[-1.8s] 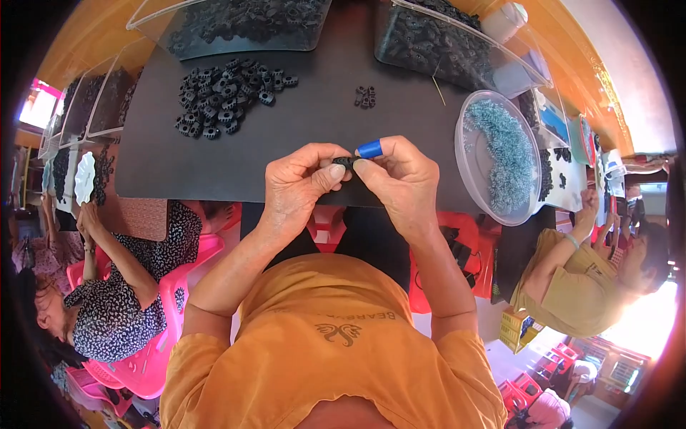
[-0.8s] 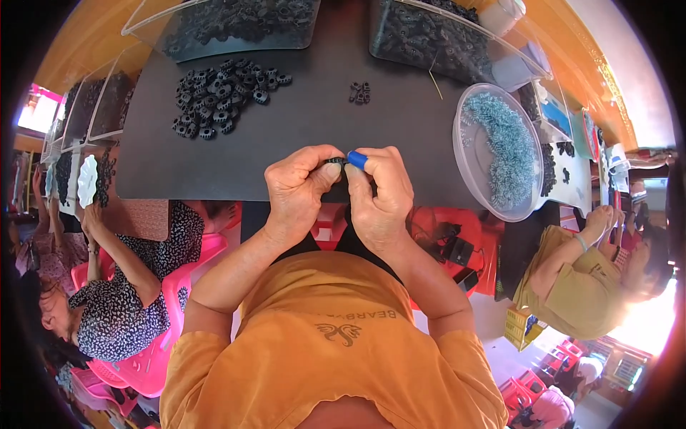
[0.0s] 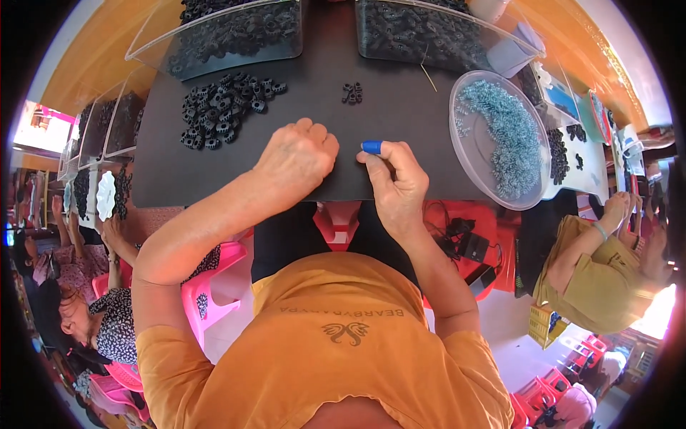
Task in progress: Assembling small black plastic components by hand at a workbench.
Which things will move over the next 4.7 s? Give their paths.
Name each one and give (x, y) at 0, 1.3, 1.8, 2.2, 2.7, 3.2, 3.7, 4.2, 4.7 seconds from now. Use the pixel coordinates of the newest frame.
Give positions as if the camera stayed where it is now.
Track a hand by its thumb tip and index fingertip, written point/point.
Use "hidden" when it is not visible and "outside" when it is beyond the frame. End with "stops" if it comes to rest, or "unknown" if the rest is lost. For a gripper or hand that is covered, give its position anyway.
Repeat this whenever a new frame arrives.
black ribbed plastic housing: (258, 105) (258, 105) (258, 105) (281, 116) (312, 130) (332, 146) (339, 153) (344, 146) (352, 154)
left hand: (317, 162)/(320, 152) (336, 35)/(334, 27) (295, 28)/(297, 14) (258, 115)/(257, 107) (305, 140)/(313, 126) (337, 151)/(336, 139) (343, 159)/(341, 147) (345, 145)/(349, 134) (347, 151)/(350, 142)
right hand: (369, 157)/(370, 149) (367, 118)/(366, 108) (368, 123)/(380, 112) (363, 126)/(380, 117) (379, 140)/(388, 132) (484, 139)/(487, 134) (470, 135)/(473, 132) (489, 136)/(494, 130) (395, 158)/(395, 148)

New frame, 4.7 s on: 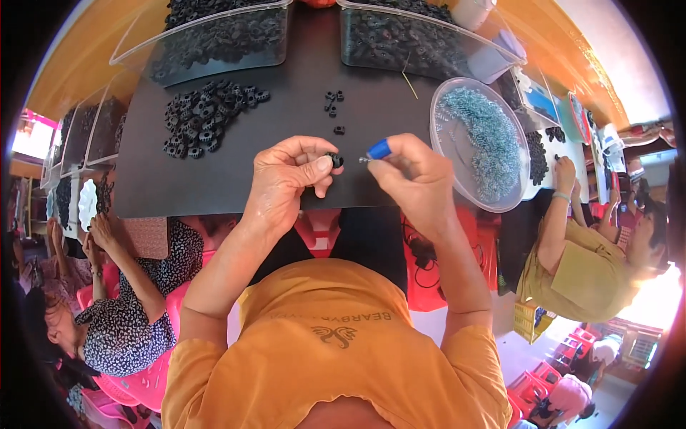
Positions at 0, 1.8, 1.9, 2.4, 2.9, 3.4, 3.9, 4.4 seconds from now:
black ribbed plastic housing: (334, 161) hidden (304, 158) (305, 162) (305, 169) (298, 157) hidden hidden
small black plastic insert: (339, 130) hidden (338, 138) (318, 158) (315, 167) (310, 156) hidden hidden
right hand: (376, 165)/(376, 155) (347, 140)/(350, 131) (345, 143)/(350, 134) (327, 159)/(327, 150) (327, 167)/(330, 161) (337, 159)/(336, 146) (352, 156)/(348, 150) (349, 157)/(349, 151)

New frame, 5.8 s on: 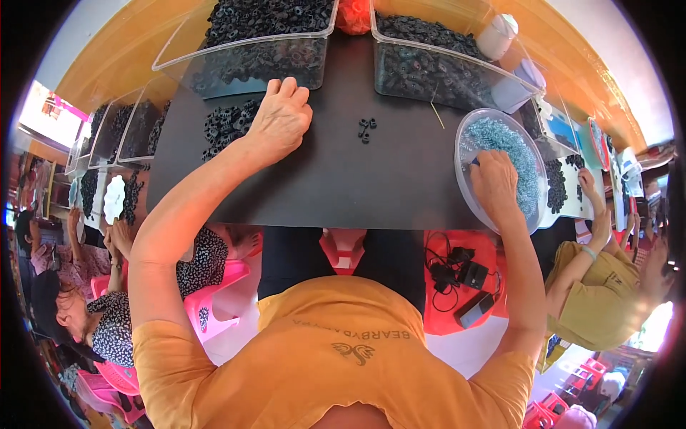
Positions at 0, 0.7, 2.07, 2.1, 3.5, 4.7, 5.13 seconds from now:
black ribbed plastic housing: hidden (355, 167) (342, 181) (342, 181) (333, 174) stops
tiny light blue spring: hidden (443, 166) (355, 181) (355, 181) hidden hidden hidden
left hand: (295, 124)/(298, 118) (355, 171)/(361, 166) (340, 177)/(339, 170) (340, 178)/(339, 170) (334, 174)/(337, 166) stops
right hand: (476, 167)/(481, 166) (450, 175)/(457, 165) (362, 188)/(367, 178) (362, 188)/(367, 179) (371, 143)/(378, 137) (355, 173)/(353, 167) (351, 178)/(353, 177)

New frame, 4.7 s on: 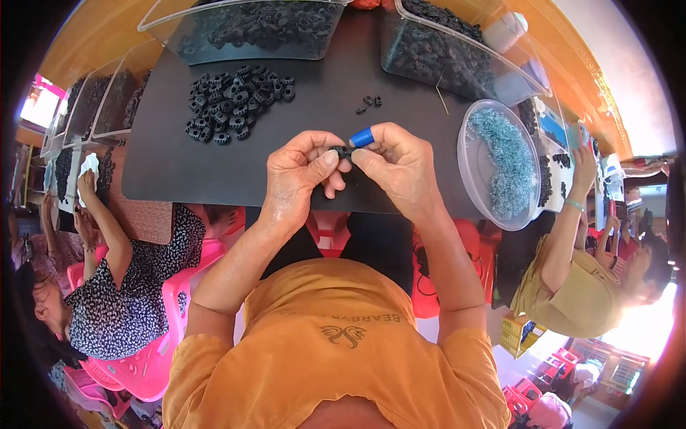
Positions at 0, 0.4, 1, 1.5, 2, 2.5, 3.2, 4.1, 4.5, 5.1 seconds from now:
left hand: (335, 152)/(340, 144) (334, 155)/(339, 148) (335, 159)/(340, 154) (322, 156)/(334, 143) (327, 169)/(337, 154) (339, 151)/(352, 142) (312, 40)/(326, 28) (274, 104)/(290, 89) (290, 120)/(303, 104) (295, 125)/(310, 113)
right hand: (359, 153)/(358, 146) (354, 158)/(357, 157) (351, 163)/(358, 163) (377, 156)/(377, 143) (376, 160)/(376, 151) (442, 177)/(442, 168) (467, 156)/(470, 153) (465, 164)/(470, 161) (471, 165)/(476, 163) (483, 163)/(484, 161)

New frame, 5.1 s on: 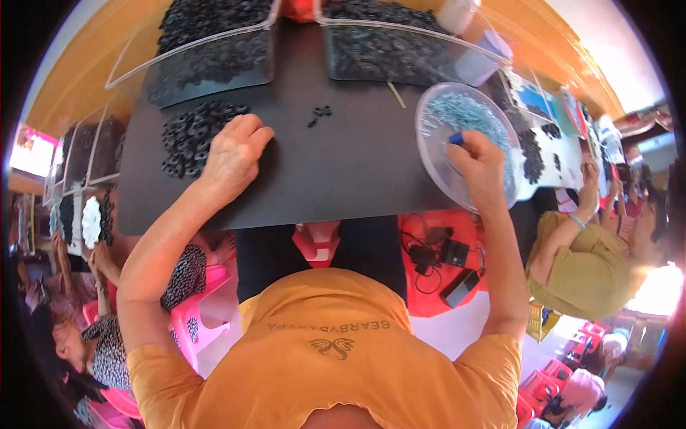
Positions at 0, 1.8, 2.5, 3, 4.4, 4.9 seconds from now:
black ribbed plastic housing: hidden (301, 184) (297, 179) (295, 180) (273, 164) (273, 168)
left hand: (256, 148)/(266, 134) (301, 182)/(300, 173) (301, 179)/(305, 170) (300, 181)/(301, 171) (280, 166)/(281, 156) (280, 168)/(282, 160)
right hand: (451, 149)/(453, 147) (320, 188)/(322, 179) (315, 178)/(314, 171) (316, 174)/(314, 167) (330, 124)/(320, 119) (335, 133)/(331, 123)

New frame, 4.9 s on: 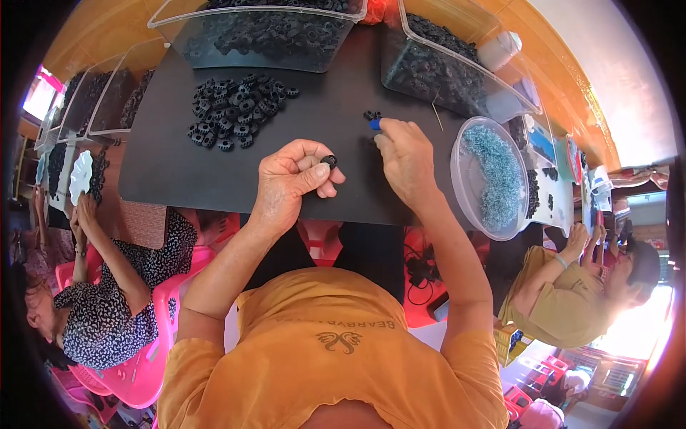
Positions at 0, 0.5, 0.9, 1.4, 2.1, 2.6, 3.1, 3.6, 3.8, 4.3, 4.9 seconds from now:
small black plastic insert: hidden hidden hidden (361, 157) (349, 168) (346, 170) hidden hidden hidden hidden hidden
left hand: (328, 164)/(330, 155) (327, 164)/(329, 155) (328, 165)/(330, 157) (332, 167)/(334, 158) (335, 170)/(339, 159) (336, 173)/(340, 163) (340, 173)/(342, 169) (328, 167)/(335, 155) (329, 177)/(338, 166) (330, 186)/(342, 173) (395, 56)/(406, 42)
right hand: (379, 140)/(379, 130) (386, 145)/(383, 140) (379, 151)/(382, 148) (367, 159)/(369, 156) (358, 169)/(356, 161) (349, 175)/(353, 166) (353, 176)/(359, 173) (384, 172)/(387, 162) (386, 175)/(386, 168) (393, 180)/(390, 173) (460, 175)/(468, 175)

